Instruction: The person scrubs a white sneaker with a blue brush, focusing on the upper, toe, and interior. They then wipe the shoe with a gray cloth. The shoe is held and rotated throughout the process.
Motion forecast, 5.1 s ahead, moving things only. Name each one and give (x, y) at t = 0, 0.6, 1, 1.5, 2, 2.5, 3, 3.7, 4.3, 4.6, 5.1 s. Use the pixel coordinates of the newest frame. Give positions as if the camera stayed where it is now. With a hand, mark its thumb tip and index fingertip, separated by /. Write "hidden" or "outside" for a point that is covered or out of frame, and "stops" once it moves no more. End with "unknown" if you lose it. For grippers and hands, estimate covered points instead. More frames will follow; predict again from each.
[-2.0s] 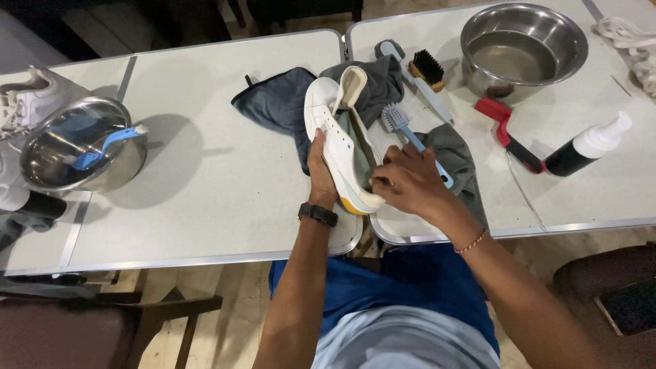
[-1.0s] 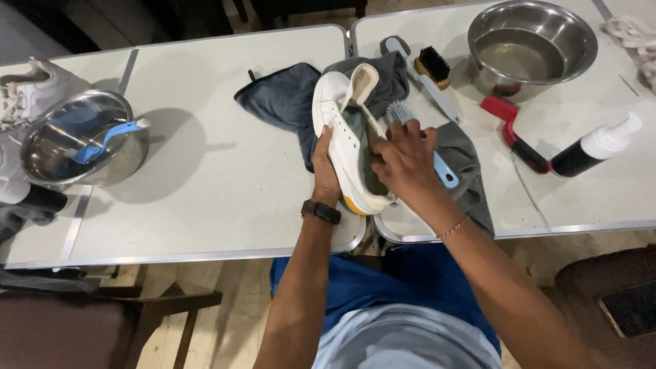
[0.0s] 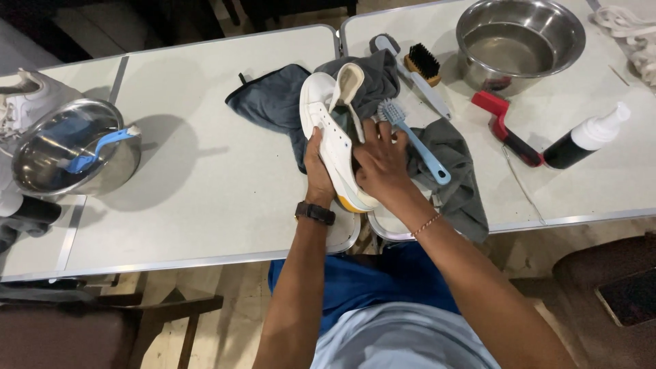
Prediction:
gray wiping cloth: (455, 174) (455, 174) (455, 174) (455, 174) (455, 174) (455, 174) (455, 174) (455, 174) (455, 174) (455, 174) (448, 163)
right hand: (364, 168)/(366, 164) (365, 165)/(367, 165) (363, 164)/(370, 162) (361, 171)/(362, 163) (366, 171)/(371, 161) (373, 175)/(361, 164) (373, 172)/(372, 173) (369, 184)/(385, 195) (331, 196)/(361, 196) (385, 197)/(390, 166) (463, 189)/(467, 185)

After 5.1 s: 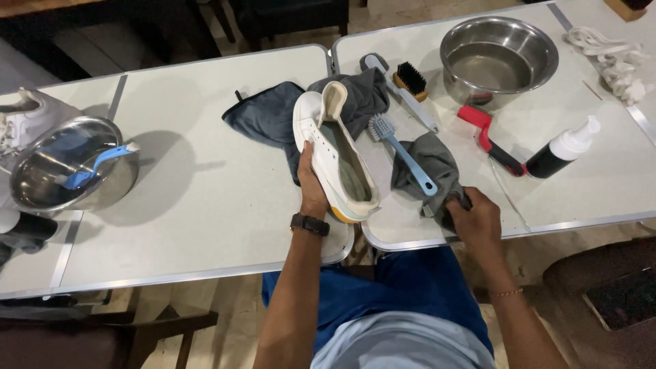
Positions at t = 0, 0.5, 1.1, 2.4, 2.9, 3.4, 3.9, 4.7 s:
white sneaker with yellow heel: (332, 156) (333, 157) (323, 136) (334, 154) (328, 149) (344, 190) (331, 157) (324, 129)
gray wiping cloth: (434, 174) (456, 162) (328, 164) (375, 90) (353, 132) (347, 94) (375, 70) (335, 157)
left hand: (307, 138)/(323, 133) (307, 144)/(326, 135) (302, 136)/(323, 132) (306, 126)/(331, 132) (305, 123)/(328, 124) (319, 142)/(331, 142) (305, 126)/(330, 126) (315, 135)/(335, 136)
right hand: (450, 199)/(453, 195) (491, 153)/(494, 142) (338, 154)/(346, 134) (385, 81)/(380, 77) (351, 134)/(344, 126) (299, 147)/(315, 140) (343, 106)/(362, 104) (370, 143)/(380, 105)

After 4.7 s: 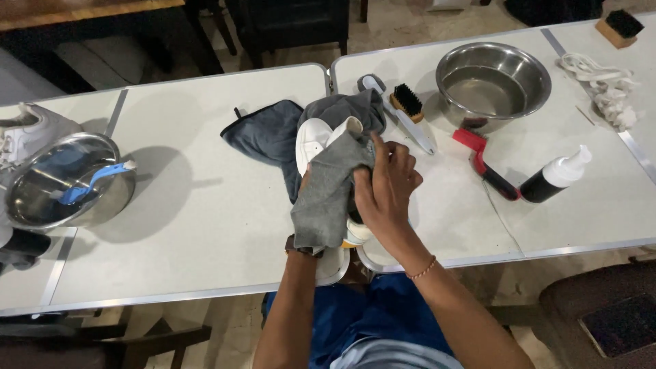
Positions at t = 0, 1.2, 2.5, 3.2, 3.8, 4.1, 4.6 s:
white sneaker with yellow heel: (320, 152) (322, 154) (318, 180) stops
gray wiping cloth: (328, 190) (326, 183) (361, 209) (336, 174) (352, 211) (345, 204) (344, 203)
left hand: (310, 158)/(330, 158) (309, 164)/(329, 165) (295, 162)/(317, 152) (292, 166)/(316, 152) (298, 169)/(328, 156) (291, 167)/(317, 152) (290, 167)/(317, 152)
right hand: (363, 174)/(374, 136) (321, 195)/(328, 185) (371, 196)/(369, 194) (346, 167)/(343, 167) (363, 201)/(357, 198) (358, 195)/(354, 192) (357, 193)/(353, 190)

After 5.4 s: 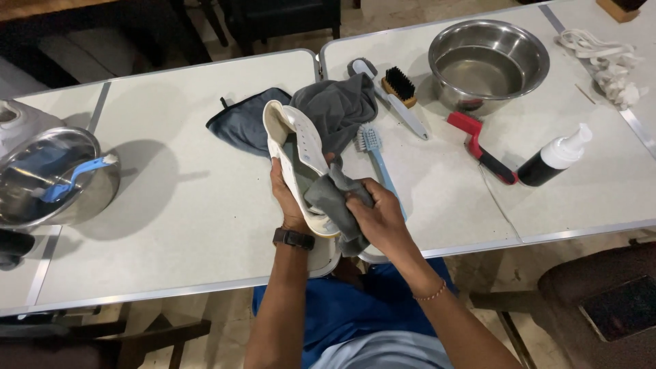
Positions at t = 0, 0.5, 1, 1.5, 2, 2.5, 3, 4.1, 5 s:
white sneaker with yellow heel: (301, 167) (303, 167) (306, 167) (306, 166) (314, 170) (313, 170) (315, 171) (311, 167) (308, 167)
gray wiping cloth: (337, 203) (336, 200) (334, 192) (331, 191) (337, 198) (336, 202) (337, 202) (331, 191) (331, 203)
left hand: (278, 159)/(308, 144) (278, 152)/(302, 138) (281, 157)/(304, 143) (281, 152)/(306, 142) (292, 151)/(316, 143) stops
right hand: (351, 190)/(343, 187) (350, 187)/(344, 183) (348, 179)/(344, 175) (346, 176)/(341, 168) (350, 184)/(347, 177) (350, 188)/(346, 185) (351, 192)/(348, 186) (345, 177)/(343, 173) (347, 189)/(347, 183)

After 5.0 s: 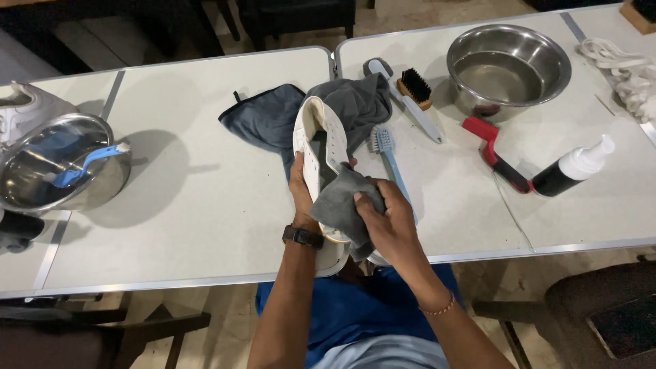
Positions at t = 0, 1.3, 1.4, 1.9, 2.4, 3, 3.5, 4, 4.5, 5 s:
gray wiping cloth: (344, 203) (352, 210) (359, 205) (341, 194) (348, 194) (351, 199) (349, 194) (351, 194) (356, 196) (356, 199)
left hand: (301, 146)/(321, 140) (295, 148)/(320, 142) (294, 148)/(316, 143) (321, 149)/(342, 146) (306, 148)/(321, 146) (310, 153)/(325, 152) (305, 149)/(320, 149) (311, 145)/(325, 145) (307, 148)/(322, 147) (313, 149)/(327, 146)
right hand: (361, 189)/(361, 183) (359, 224)/(368, 200) (352, 227)/(354, 203) (328, 222)/(325, 200) (326, 212)/(335, 204) (326, 211)/(340, 210) (331, 216)/(333, 201) (331, 218)/(334, 200) (335, 213)/(335, 201) (336, 224)/(337, 208)

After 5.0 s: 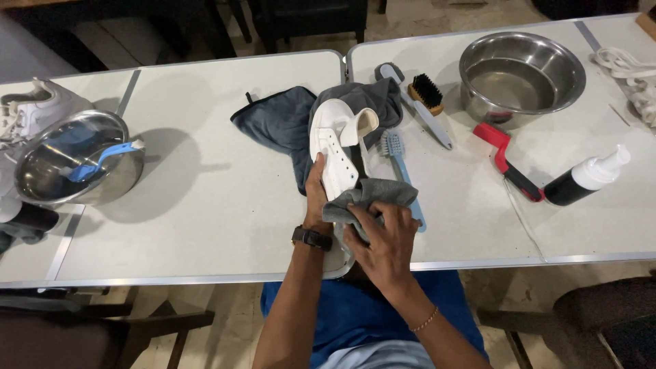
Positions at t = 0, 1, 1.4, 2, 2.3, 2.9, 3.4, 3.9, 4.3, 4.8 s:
gray wiping cloth: (367, 200) (374, 201) (366, 193) (369, 194) (371, 195) (372, 196) (372, 195) (381, 197) (456, 158) (458, 179)
right hand: (346, 224)/(348, 209) (365, 206)/(366, 197) (345, 215)/(349, 201) (352, 210)/(366, 187) (358, 207)/(365, 189) (360, 211)/(366, 193) (359, 216)/(368, 194) (374, 197)/(384, 205) (447, 161)/(465, 157) (402, 208)/(420, 198)

